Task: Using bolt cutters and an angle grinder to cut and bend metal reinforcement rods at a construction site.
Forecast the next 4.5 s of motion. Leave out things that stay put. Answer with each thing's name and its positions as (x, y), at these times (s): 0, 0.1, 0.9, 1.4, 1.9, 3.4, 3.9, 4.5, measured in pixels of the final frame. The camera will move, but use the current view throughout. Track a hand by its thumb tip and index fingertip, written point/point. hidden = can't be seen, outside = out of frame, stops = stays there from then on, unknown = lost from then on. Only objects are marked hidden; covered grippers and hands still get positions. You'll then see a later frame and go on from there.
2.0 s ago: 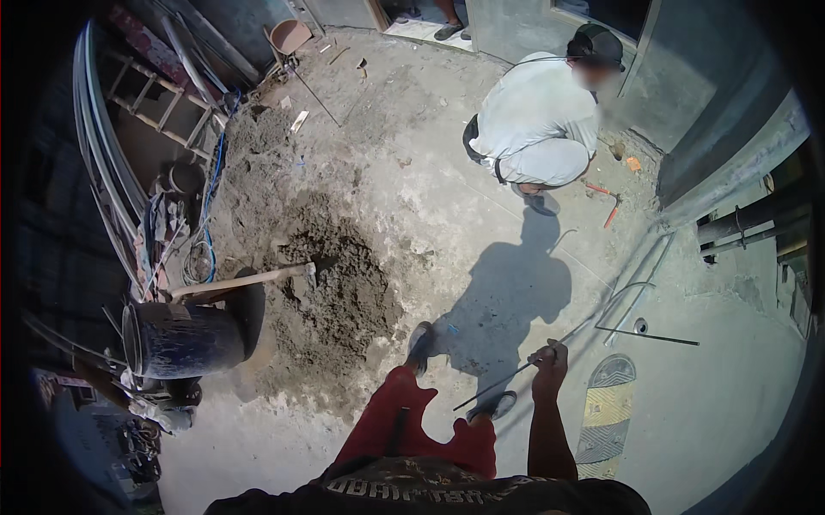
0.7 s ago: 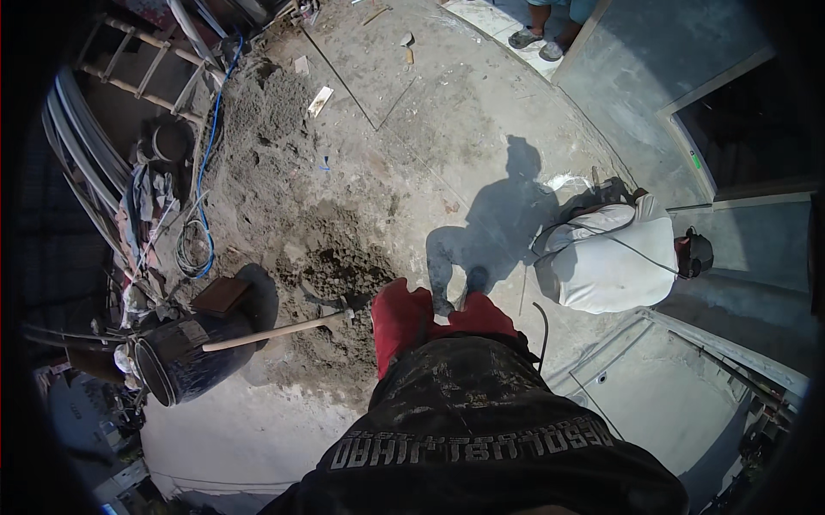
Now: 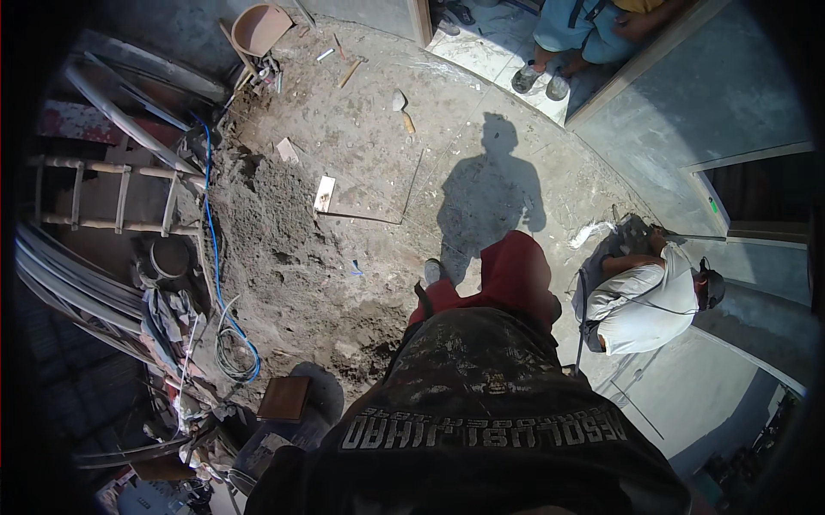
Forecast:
bent metal rod: (581, 332) (593, 312) (506, 7) outside hidden hidden hidden hidden
left hand: (375, 358)/(376, 360) (362, 331)/(364, 333) outside/(452, 2) outside unknown
right hand: (567, 373)/(562, 373) (569, 355)/(565, 353) (518, 16)/(514, 26) outside (590, 3)/(593, 12) outside outside unknown

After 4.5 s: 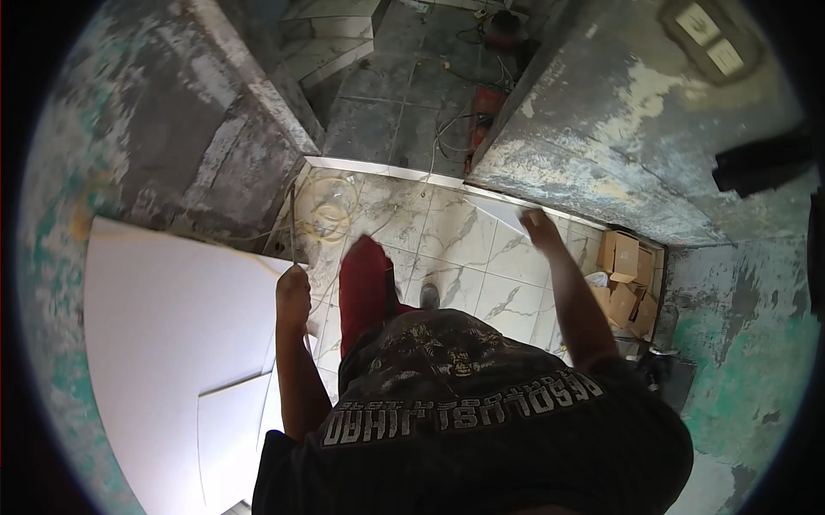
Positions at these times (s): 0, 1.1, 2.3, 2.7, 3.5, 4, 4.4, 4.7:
bent metal rod: (293, 251) (251, 117) outside outside outside (490, 32) (588, 322) (589, 484)
blue corded angle grinder: hidden (491, 135) outside outside outside (515, 51) (598, 341) (589, 493)
left hand: (296, 267)/(305, 285) (256, 122)/(250, 122) outside outside outside (479, 38)/(527, 80) (583, 343)/(597, 348) (580, 496)/(584, 488)
right hand: (519, 215)/(522, 212) (472, 131)/(483, 143) outside outside (389, 120)/(388, 135) (266, 229)/(270, 238) (440, 471)/(440, 474) (331, 457)/(323, 453)

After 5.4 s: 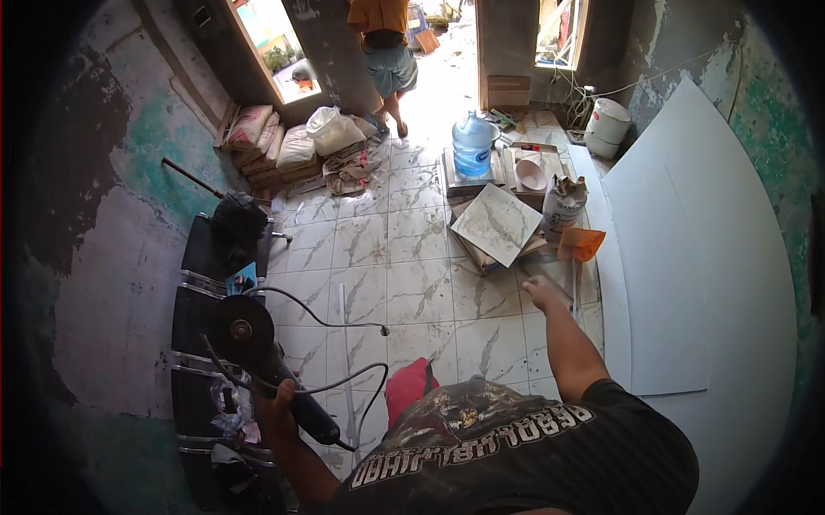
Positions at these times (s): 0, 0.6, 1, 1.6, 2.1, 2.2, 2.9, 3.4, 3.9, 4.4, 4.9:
bent metal rod: (294, 391) (292, 154) (324, 110) hidden hidden hidden (430, 17) (423, 8) (437, 1) (494, 4) (513, 18)
blue corded angle grinder: (273, 373) (291, 145) (319, 104) (362, 63) (412, 34) (420, 29) (434, 17) (428, 10) (441, 4) (494, 7) (510, 19)
left hand: (290, 386)/(270, 357) (298, 146)/(296, 143) (324, 105)/(320, 103) (354, 67)/(363, 61) (407, 30)/(412, 37) (416, 26)/(419, 32) (433, 14)/(438, 22) (430, 7)/(429, 14) (445, 3)/(440, 9) (489, 2)/(496, 10) (507, 14)/(510, 22)
right hand: (524, 285)/(530, 279) (523, 329)/(525, 333) (516, 194)/(520, 201) outside outside outside (461, 8)/(462, 10) (477, 57)/(478, 61) (508, 66)/(510, 69) (504, 24)/(518, 23) (540, 39)/(540, 42)

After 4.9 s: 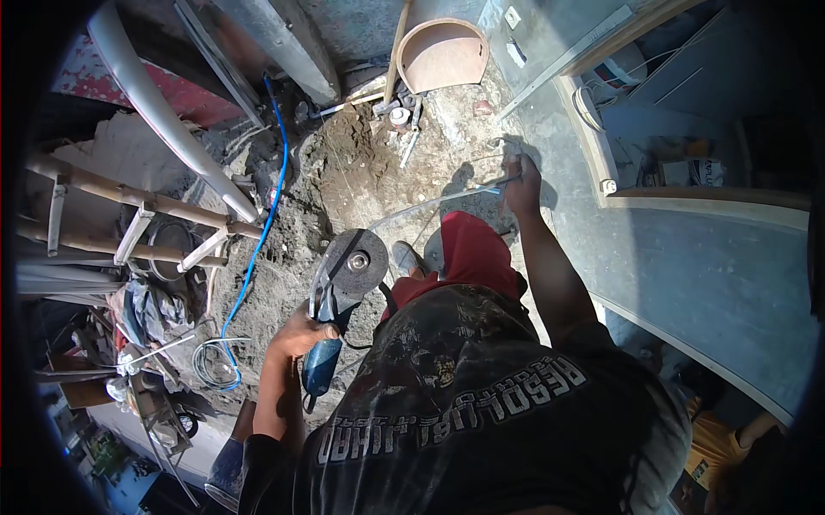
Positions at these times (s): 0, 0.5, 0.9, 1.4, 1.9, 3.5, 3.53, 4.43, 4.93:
bent metal rod: (313, 299) (315, 303) (357, 307) (376, 317) (368, 349) (345, 250) (346, 250) (334, 240) (315, 234)
blue corded angle grinder: (335, 309) (360, 246) (362, 236) (363, 278) (347, 332) (332, 220) (330, 218) (334, 208) (341, 215)
left hand: (340, 336)/(334, 303) (369, 296)/(339, 271) (390, 275)/(357, 277) (399, 291)/(370, 297) (390, 329)/(355, 327) (359, 228)/(342, 240) (355, 227)/(338, 238) (343, 218)/(327, 225) (320, 231)/(312, 238)
right hand: (508, 160)/(507, 164) (502, 143)/(513, 156) (524, 85)/(518, 97) (450, 98)/(464, 112) (491, 133)/(503, 138) (522, 155)/(532, 151) (520, 150)/(529, 147) (502, 149)/(504, 146) (481, 114)/(487, 107)

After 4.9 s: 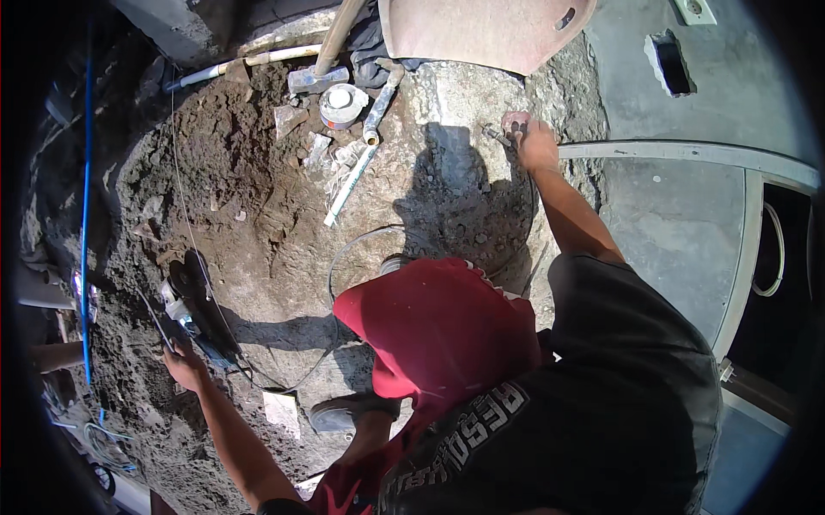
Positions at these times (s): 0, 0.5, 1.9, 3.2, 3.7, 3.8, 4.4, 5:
bent metal rod: (168, 342) (127, 347) (150, 472) (192, 435) (228, 476) (226, 470) (194, 425) (198, 423)
left hand: (172, 343)/(165, 345) (133, 351)/(131, 349) (141, 459)/(143, 444) (199, 438)/(203, 439) (244, 474)/(258, 472) (245, 469)/(259, 469) (206, 426)/(218, 425) (208, 415)/(222, 419)
right hand: (512, 133)/(525, 123) (630, 39)/(621, 38) outside (244, 312)/(253, 293) (207, 307)/(216, 274) (216, 308)/(220, 273) (610, 20)/(611, 27) unknown

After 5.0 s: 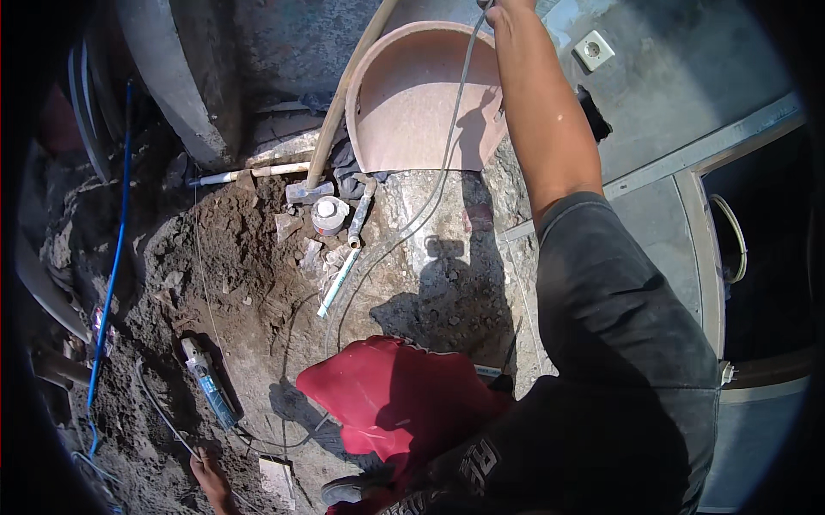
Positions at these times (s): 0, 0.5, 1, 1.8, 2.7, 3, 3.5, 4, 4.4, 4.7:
bent metal rod: (188, 448) (184, 432) (199, 421) (201, 438) (206, 449) (209, 450) (217, 427) (216, 454) (183, 501) outside
left hand: (199, 444)/(212, 453) (191, 437)/(201, 447) (210, 431)/(211, 438) (214, 449)/(212, 450) (223, 461)/(215, 456) (223, 459)/(216, 456) (227, 436)/(225, 440) (221, 453)/(220, 454) (186, 485)/(187, 488) outside
right hand: outside (511, 192)/(516, 209) (526, 173)/(523, 180) (635, 56)/(643, 55) (620, 30)/(620, 25) (607, 33)/(609, 33) (627, 30)/(634, 35) (385, 97)/(385, 87) (238, 257)/(230, 252) (214, 353)/(219, 347)

